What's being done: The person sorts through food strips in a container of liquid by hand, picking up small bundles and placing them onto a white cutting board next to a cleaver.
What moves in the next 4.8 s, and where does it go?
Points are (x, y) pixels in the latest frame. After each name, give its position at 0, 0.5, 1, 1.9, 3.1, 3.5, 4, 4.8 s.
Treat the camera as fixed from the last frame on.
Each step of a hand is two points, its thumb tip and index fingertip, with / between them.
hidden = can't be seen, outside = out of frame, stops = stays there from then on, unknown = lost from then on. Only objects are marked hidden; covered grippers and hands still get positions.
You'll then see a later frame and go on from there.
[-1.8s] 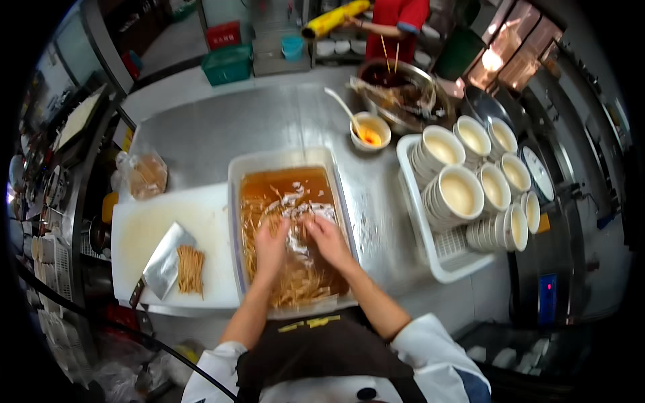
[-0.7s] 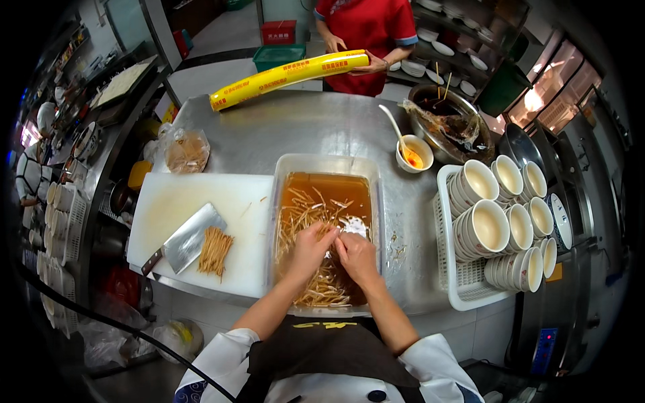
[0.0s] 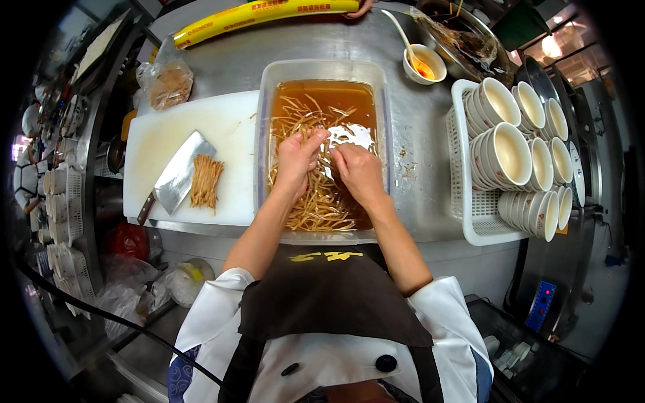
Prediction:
bundle of tan food strips: (303, 144) (201, 135) (305, 139) (307, 139) (238, 124) (246, 114) (295, 128) (296, 123)
left hand: (322, 134)/(326, 136) (211, 109)/(215, 114) (324, 128)/(325, 129) (313, 131)/(311, 135) (249, 119)/(241, 123) (248, 98)/(259, 114) (304, 112)/(313, 119) (305, 107)/(318, 114)
right hand: (335, 152)/(342, 157) (335, 152)/(339, 151) (336, 148)/(331, 142) (328, 139)/(323, 139) (418, 151)/(418, 143) (350, 138)/(347, 132) (347, 111)/(340, 111) (325, 126)/(319, 121)

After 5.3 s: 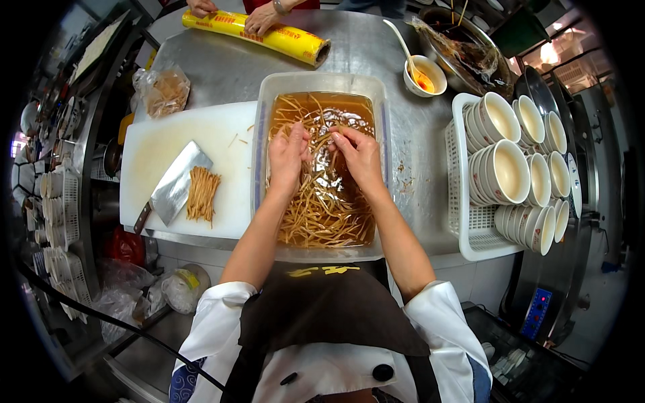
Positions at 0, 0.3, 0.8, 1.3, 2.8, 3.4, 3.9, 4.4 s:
bundle of tan food strips: (293, 141) (300, 147) (308, 154) (302, 150) (310, 146) (301, 149) stops
left hand: (297, 123)/(305, 136) (308, 130)/(318, 134) (309, 128)/(327, 134) (296, 125)/(312, 128) (324, 141)/(325, 139) (305, 129)/(315, 136) (301, 130)/(310, 130) (299, 124)/(309, 130)
right hand: (336, 135)/(335, 128) (330, 140)/(328, 127) (332, 139)/(336, 134) (321, 160)/(321, 157) (336, 135)/(334, 128) (328, 131)/(319, 122) (318, 158)/(307, 151) (330, 171)/(310, 164)

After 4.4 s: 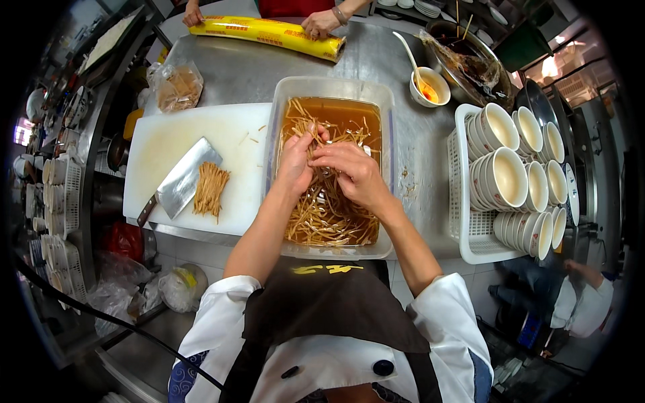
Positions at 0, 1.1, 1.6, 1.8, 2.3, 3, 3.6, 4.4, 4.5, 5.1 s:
left hand: (310, 125)/(320, 130) (317, 129)/(325, 132) (319, 128)/(328, 134) (320, 129)/(327, 134) (321, 130)/(325, 133) (326, 131)/(329, 136) (335, 137)/(343, 144) (304, 126)/(309, 133) (307, 127)/(311, 135) (303, 124)/(316, 131)
right hand: (339, 170)/(321, 162) (336, 117)/(332, 113) (352, 108)/(353, 100) (358, 109)/(359, 100) (331, 127)/(332, 121) (332, 128)/(331, 125) (347, 110)/(337, 111) (341, 130)/(344, 131) (336, 126)/(335, 131) (328, 149)/(330, 154)

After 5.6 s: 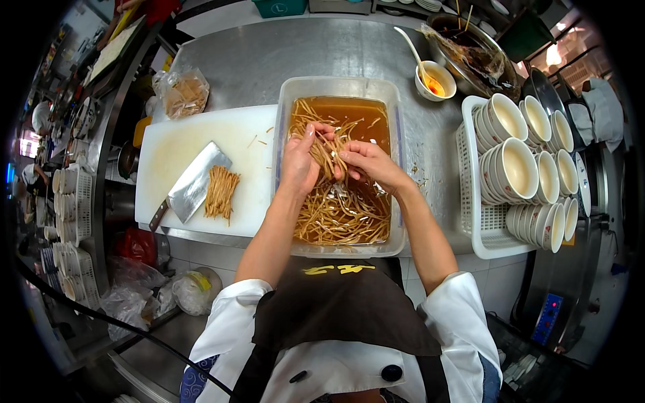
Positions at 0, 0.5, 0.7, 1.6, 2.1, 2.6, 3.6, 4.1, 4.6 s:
bundle of tan food strips: (321, 151) (310, 141) (318, 147) (320, 142) (315, 143) stops
left hand: (307, 125)/(322, 128) (311, 126)/(321, 130) (321, 128)/(331, 133) (331, 132)/(333, 139) (321, 129)/(325, 136) (320, 128)/(322, 128) (326, 130)/(329, 131) (323, 128)/(325, 129) (321, 127)/(332, 130)
right hand: (341, 154)/(340, 164) (349, 138)/(347, 142) (340, 146)/(337, 147) (342, 144)/(343, 137) (353, 134)/(343, 138) (345, 132)/(336, 130) (337, 139)/(336, 139) (333, 134)/(332, 136) (328, 136)/(324, 141)

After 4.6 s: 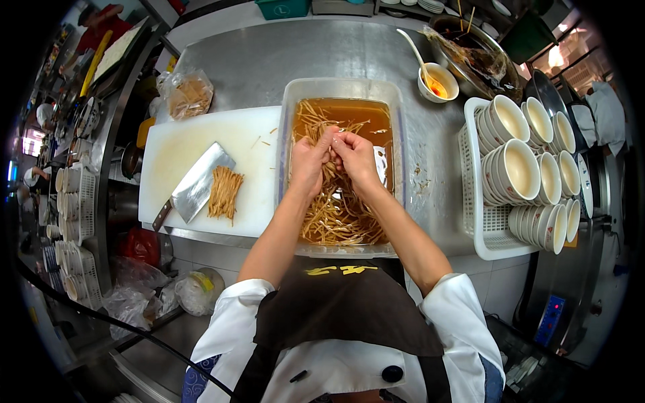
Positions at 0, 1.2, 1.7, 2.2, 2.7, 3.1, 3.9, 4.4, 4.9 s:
bundle of tan food strips: (316, 141) (284, 140) (304, 142) (327, 145) (291, 139) (331, 151) (319, 144) (310, 139) (323, 144)
loose clump of tan food strips: hidden hidden (352, 146) (349, 157) (361, 158) (364, 145) (360, 144) (358, 132) (359, 129)
left hand: (325, 128)/(336, 131) (295, 126)/(296, 132) (315, 125)/(323, 126) (342, 137)/(342, 135) (298, 122)/(306, 126) (346, 141)/(348, 154) (343, 143)/(338, 138) (333, 135)/(329, 134) (342, 139)/(339, 138)
right hand: (332, 137)/(328, 142) (301, 131)/(310, 127) (338, 131)/(332, 138) (339, 145)/(333, 148) (374, 131)/(365, 133) (385, 129)/(374, 129) (376, 132)/(362, 130) (359, 144)/(358, 140) (352, 148)/(346, 137)

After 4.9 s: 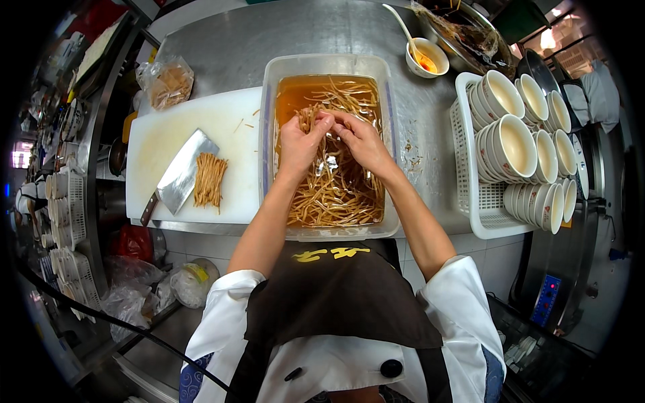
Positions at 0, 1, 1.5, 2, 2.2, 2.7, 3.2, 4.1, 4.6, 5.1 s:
left hand: (327, 116)/(324, 115) (337, 124)/(331, 124) (340, 126)/(334, 128) (339, 124)/(334, 127) (339, 125)/(333, 126) (321, 114)/(320, 117) (331, 115)/(330, 122) (335, 122)/(334, 115) (326, 114)/(334, 112) (335, 119)/(332, 115)
right hand: (338, 125)/(332, 114) (360, 108)/(349, 100) (369, 107)/(359, 99) (365, 107)/(354, 99) (362, 108)/(352, 100) (351, 121)/(348, 119) (340, 123)/(338, 117) (340, 117)/(339, 115) (337, 115)/(333, 118) (338, 109)/(333, 106)

